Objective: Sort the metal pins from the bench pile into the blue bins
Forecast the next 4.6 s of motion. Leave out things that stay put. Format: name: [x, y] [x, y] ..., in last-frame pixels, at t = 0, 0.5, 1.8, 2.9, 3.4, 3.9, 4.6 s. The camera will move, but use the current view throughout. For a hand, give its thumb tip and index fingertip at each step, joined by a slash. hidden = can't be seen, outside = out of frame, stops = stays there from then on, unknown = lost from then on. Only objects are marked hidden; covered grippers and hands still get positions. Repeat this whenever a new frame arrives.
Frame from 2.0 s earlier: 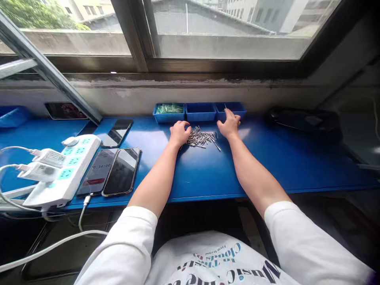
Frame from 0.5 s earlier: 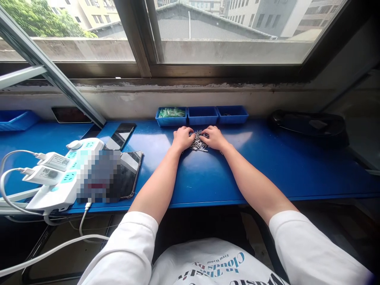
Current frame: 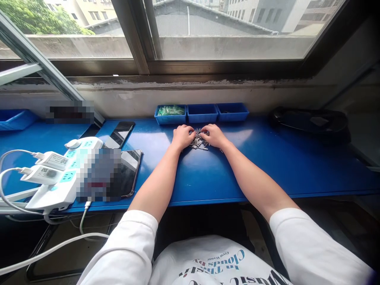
left hand: [195, 132]/[195, 133] [199, 134]/[199, 134] [198, 129]/[200, 127] [195, 130]/[193, 128] [200, 135]/[198, 132] stops
right hand: [201, 135]/[200, 133] [201, 134]/[200, 134] [202, 128]/[200, 128] [206, 126]/[206, 120] [203, 135]/[202, 135] [202, 134]/[202, 135] [207, 133]/[205, 131]

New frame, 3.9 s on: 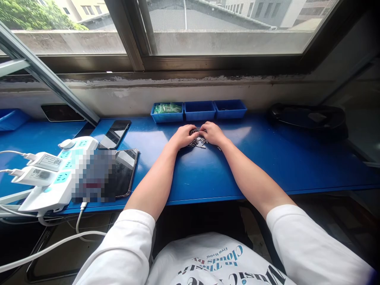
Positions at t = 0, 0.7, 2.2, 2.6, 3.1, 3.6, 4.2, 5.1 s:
metal pin: hidden [202, 130] [200, 124] [216, 105] hidden hidden hidden hidden
left hand: [198, 133]/[199, 130] [199, 135]/[199, 131] [196, 126]/[197, 126] [189, 125]/[187, 122] [192, 127]/[189, 125] [197, 131]/[194, 126] [200, 134]/[197, 128] [197, 127]/[199, 128]
right hand: [200, 132]/[199, 133] [205, 131]/[202, 129] [202, 126]/[201, 124] [210, 123]/[215, 108] [211, 124]/[216, 109] [202, 129]/[202, 124] [200, 133]/[201, 131] [198, 122]/[201, 127]

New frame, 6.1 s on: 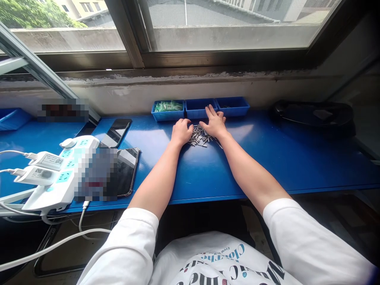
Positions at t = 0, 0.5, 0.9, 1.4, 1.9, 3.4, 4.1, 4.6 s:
metal pin: hidden hidden hidden hidden hidden [209, 118] [201, 114] [227, 101]
left hand: [192, 125]/[192, 122] [192, 126]/[192, 123] [194, 125]/[192, 124] [197, 141]/[190, 124] [196, 152]/[190, 126] [201, 125]/[202, 118] [193, 120]/[193, 117] [190, 123]/[191, 121]
right hand: [200, 123]/[205, 107] [201, 121]/[206, 106] [198, 115]/[203, 99] [212, 153]/[217, 128] [197, 137]/[202, 120] [207, 115]/[204, 123] [208, 114]/[205, 113] [217, 118]/[225, 103]

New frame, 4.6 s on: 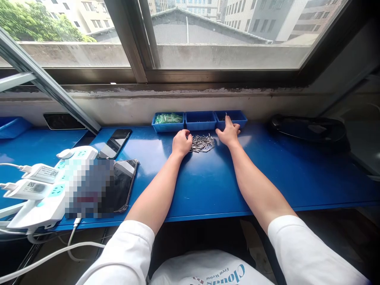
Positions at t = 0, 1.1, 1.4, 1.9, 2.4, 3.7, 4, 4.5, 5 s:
metal pin: hidden hidden hidden [200, 133] [202, 131] [223, 115] hidden hidden hidden
left hand: [190, 135]/[191, 133] [198, 139]/[198, 138] [198, 139]/[198, 138] [199, 138]/[202, 131] [198, 135]/[200, 135] [188, 134]/[190, 131] [189, 135]/[192, 133] [192, 137]/[194, 137] [196, 136]/[196, 137]
right hand: [217, 130]/[224, 116] [203, 138]/[201, 139] [204, 137]/[201, 138] [201, 135]/[203, 130] [202, 131]/[204, 129] [217, 130]/[220, 118] [214, 131]/[218, 120] [199, 142]/[200, 138] [200, 141]/[198, 140]

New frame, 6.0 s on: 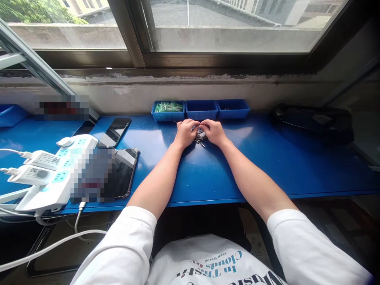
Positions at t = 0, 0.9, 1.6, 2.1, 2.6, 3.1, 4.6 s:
metal pin: [199, 124] [203, 121] [221, 103] hidden hidden hidden hidden
right hand: [201, 126]/[199, 126] [205, 122]/[204, 120] [214, 120]/[220, 107] [206, 125]/[208, 118] [203, 131]/[201, 131] [203, 128]/[202, 129] [203, 123]/[201, 122]

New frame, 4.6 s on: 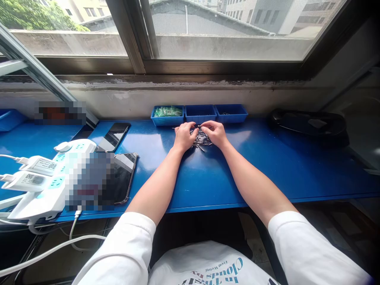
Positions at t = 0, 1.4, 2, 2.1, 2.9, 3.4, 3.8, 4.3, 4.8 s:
metal pin: hidden hidden hidden [201, 129] [198, 128] [199, 127] [214, 112] hidden hidden
left hand: [197, 129]/[196, 125] [196, 133]/[198, 133] [198, 133]/[200, 131] [199, 133]/[201, 130] [195, 127]/[198, 130] [195, 127]/[198, 130] [192, 126]/[192, 121] [192, 130]/[194, 127] [194, 132]/[196, 131]
right hand: [202, 128]/[200, 126] [200, 136]/[199, 134] [203, 132]/[200, 132] [202, 129]/[202, 128] [200, 127]/[200, 128] [201, 129]/[201, 127] [214, 121]/[215, 113] [215, 126]/[222, 112] [200, 135]/[200, 134]

